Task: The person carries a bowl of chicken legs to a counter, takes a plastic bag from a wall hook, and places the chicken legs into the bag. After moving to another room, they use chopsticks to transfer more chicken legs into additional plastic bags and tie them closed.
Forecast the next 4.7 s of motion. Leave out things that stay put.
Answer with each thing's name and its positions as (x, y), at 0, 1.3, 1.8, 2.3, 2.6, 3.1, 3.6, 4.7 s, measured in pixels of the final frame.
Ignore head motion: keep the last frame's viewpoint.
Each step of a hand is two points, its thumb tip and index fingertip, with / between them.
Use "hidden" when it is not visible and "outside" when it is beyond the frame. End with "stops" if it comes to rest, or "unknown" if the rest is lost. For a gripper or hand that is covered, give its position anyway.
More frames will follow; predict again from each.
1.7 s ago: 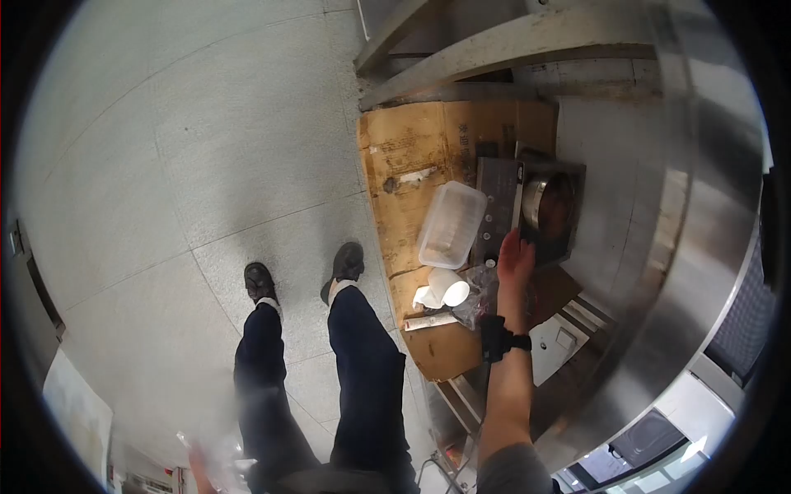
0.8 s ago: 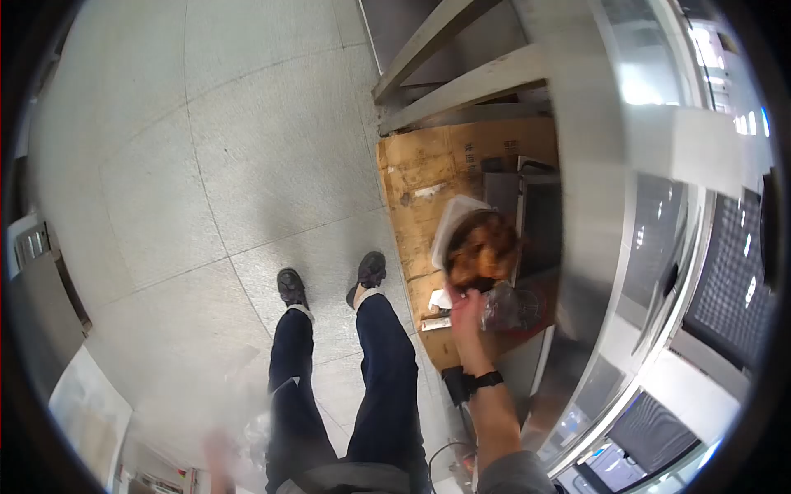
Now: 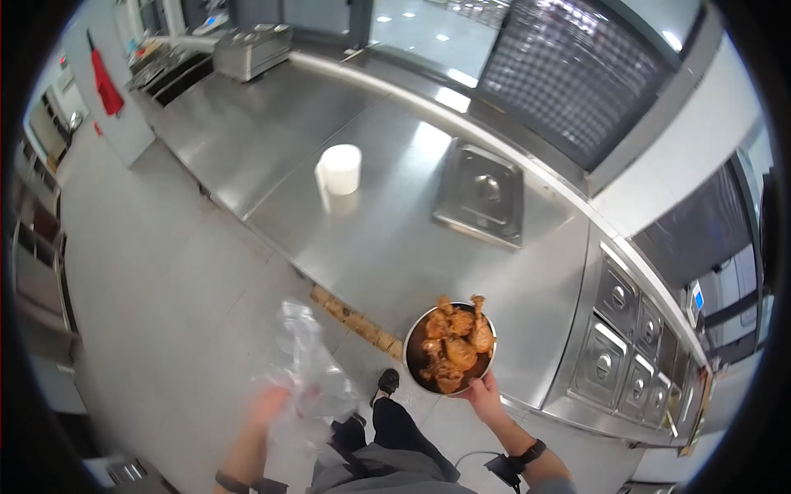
steel bowl of chicken legs: (450, 350) (527, 323) stops
clear plastic bag: (309, 377) (501, 288) (483, 260) (491, 293) (497, 267) (529, 294) (526, 303) (558, 284)
bunch of chicken legs: (461, 322) (529, 310) (529, 310) (529, 310) (529, 310) (529, 310) hidden (553, 299)
left hand: (285, 389)/(289, 386) (442, 242)/(445, 228) (454, 228)/(451, 232) (467, 240)/(500, 260) (536, 237)/(522, 216) (547, 299)/(557, 257) (553, 304)/(552, 287) (579, 278)/(577, 280)
right hand: (470, 380)/(473, 358) (506, 286)/(514, 293) (523, 298)/(523, 304) (508, 311)/(504, 312) (474, 343)/(467, 331) (545, 374)/(539, 371) (544, 365)/(540, 363) (559, 368)/(554, 367)

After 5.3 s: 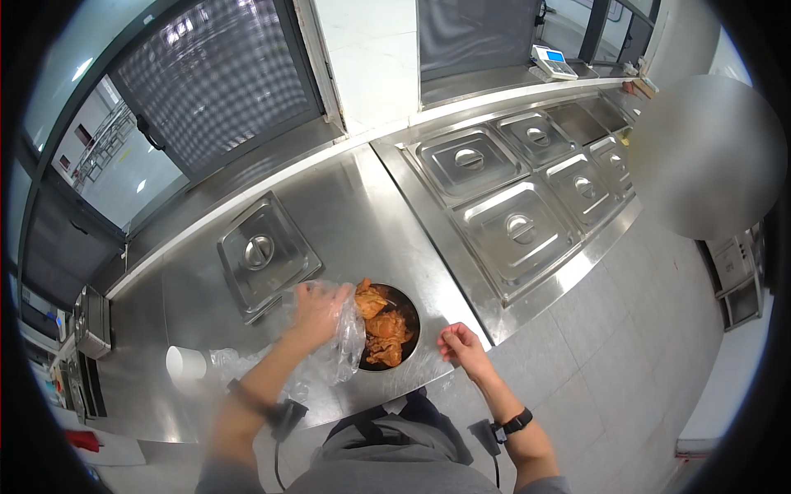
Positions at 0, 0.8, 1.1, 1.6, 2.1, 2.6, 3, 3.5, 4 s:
clear plastic bag: (325, 331) (283, 339) (282, 371) (300, 383) (298, 384) (286, 370) (308, 380) (292, 387) (307, 395)
bunch of chicken legs: (363, 300) (309, 275) (305, 310) (313, 360) (317, 365) (294, 351) (311, 358) (307, 372) (310, 387)
left hand: (342, 310)/(345, 288) (310, 328)/(310, 311) (296, 360)/(297, 340) (297, 372)/(295, 349) (297, 380)/(294, 353) (276, 367)/(275, 365) (313, 328)/(306, 328) (260, 351)/(262, 354) (279, 390)/(277, 383)
right hand: (447, 333)/(444, 335) (414, 336)/(404, 329) (343, 350)/(326, 349) (341, 336)/(331, 342) (305, 353)/(298, 349) (292, 382)/(286, 379) (309, 394)/(303, 389) (327, 386)/(321, 383) (334, 377)/(330, 374)

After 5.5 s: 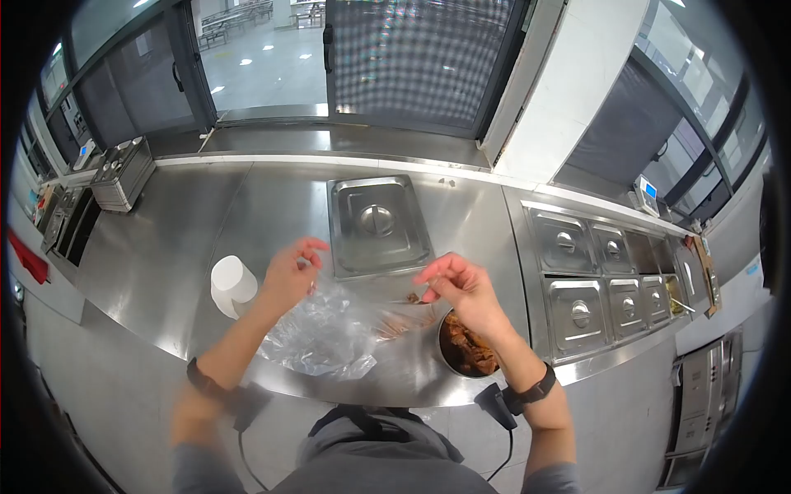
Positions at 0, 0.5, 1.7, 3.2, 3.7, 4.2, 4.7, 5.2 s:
clear plastic bag: (391, 314) (376, 296) (301, 283) stops
clear plastic bag: (316, 337) (316, 337) (379, 368) (425, 354) (401, 343) (414, 352) (407, 401) (468, 323)
bunch of chicken legs: (403, 321) hidden (311, 284) stops
left hand: (314, 274)/(327, 258) (372, 269)/(384, 246) (387, 352)/(383, 352) (398, 327)/(404, 318) (394, 334)/(394, 310) (391, 320)/(404, 328) (416, 405)/(433, 391) (475, 357)/(505, 334)
right hand: (440, 275)/(430, 269) (384, 280)/(376, 254) (391, 368)/(401, 350) (462, 369)/(463, 365) (425, 378)/(427, 376) (448, 367)/(447, 346) (417, 380)/(407, 375) (450, 408)/(445, 403)

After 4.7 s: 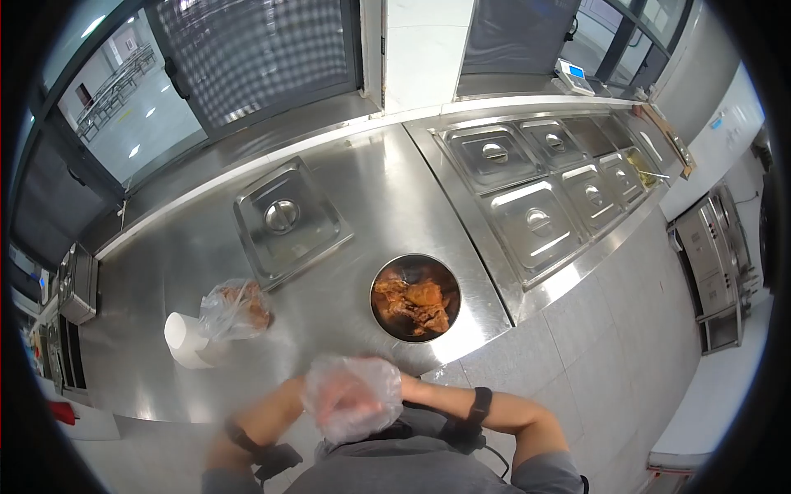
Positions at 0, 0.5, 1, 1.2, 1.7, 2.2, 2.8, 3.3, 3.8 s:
clear plastic bag: (352, 396) (391, 289) (418, 291) (401, 274) (376, 289) (325, 334) (296, 349) (295, 341) (285, 328)
bunch of chicken legs: (419, 299) (424, 297) (430, 296) (432, 295) (381, 282) (306, 338) (296, 353) (301, 341) (288, 322)
left hand: (349, 404)/(370, 379) (417, 322)/(438, 287) (431, 319)/(451, 303) (421, 292)/(436, 263) (374, 275)/(387, 245) (287, 344)/(311, 301) (269, 332)/(279, 325) (289, 334)/(280, 323) (252, 318)/(254, 313)
right hand: (353, 372)/(345, 368) (411, 384)/(406, 379) (439, 372)/(433, 369) (448, 363)/(441, 360) (462, 301)/(445, 300) (371, 294)/(355, 296) (341, 373)/(324, 370) (336, 363)/(309, 359) (334, 362)/(313, 342)

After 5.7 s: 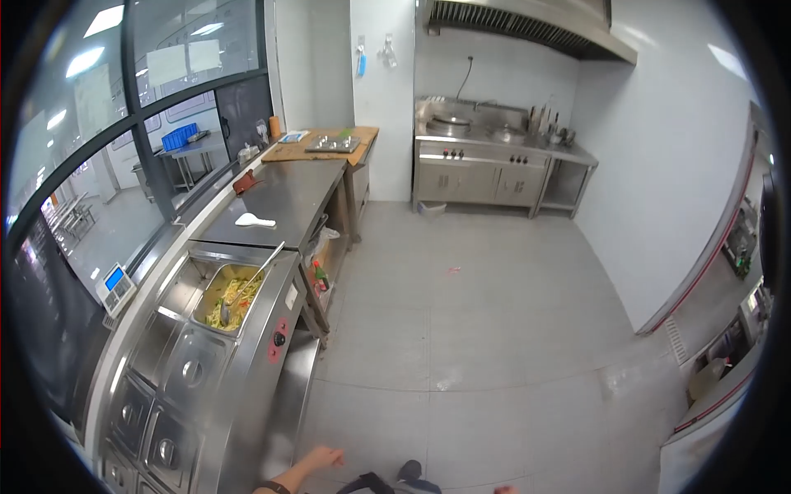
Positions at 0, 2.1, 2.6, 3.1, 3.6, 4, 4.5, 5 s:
stack of clear plastic bags: hidden hidden (379, 194) (333, 178) (299, 168) (296, 166) (298, 157) (311, 156)

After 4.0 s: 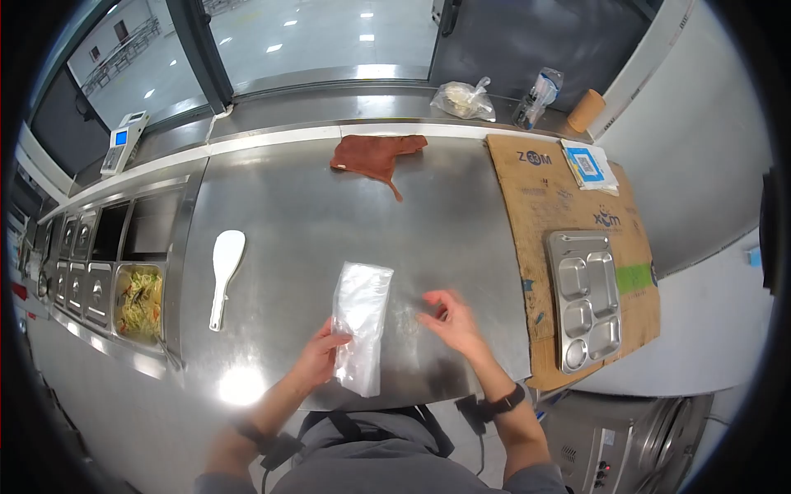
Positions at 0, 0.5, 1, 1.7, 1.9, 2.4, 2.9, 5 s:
stack of clear plastic bags: (361, 326) (389, 327) (426, 354) (570, 403) (594, 419) (629, 421) (660, 394) hidden
left hand: (347, 340)/(353, 316) (404, 368)/(398, 318) (412, 380)/(415, 348) (593, 426)/(600, 415) (605, 429)/(613, 413) (671, 413)/(671, 409) (699, 381)/(698, 382) unknown
right hand: (425, 315)/(428, 310) (390, 343)/(395, 337) (439, 373)/(440, 351) (607, 439)/(604, 436) (645, 445)/(644, 443) (674, 409)/(673, 409) (699, 383)/(698, 382) unknown

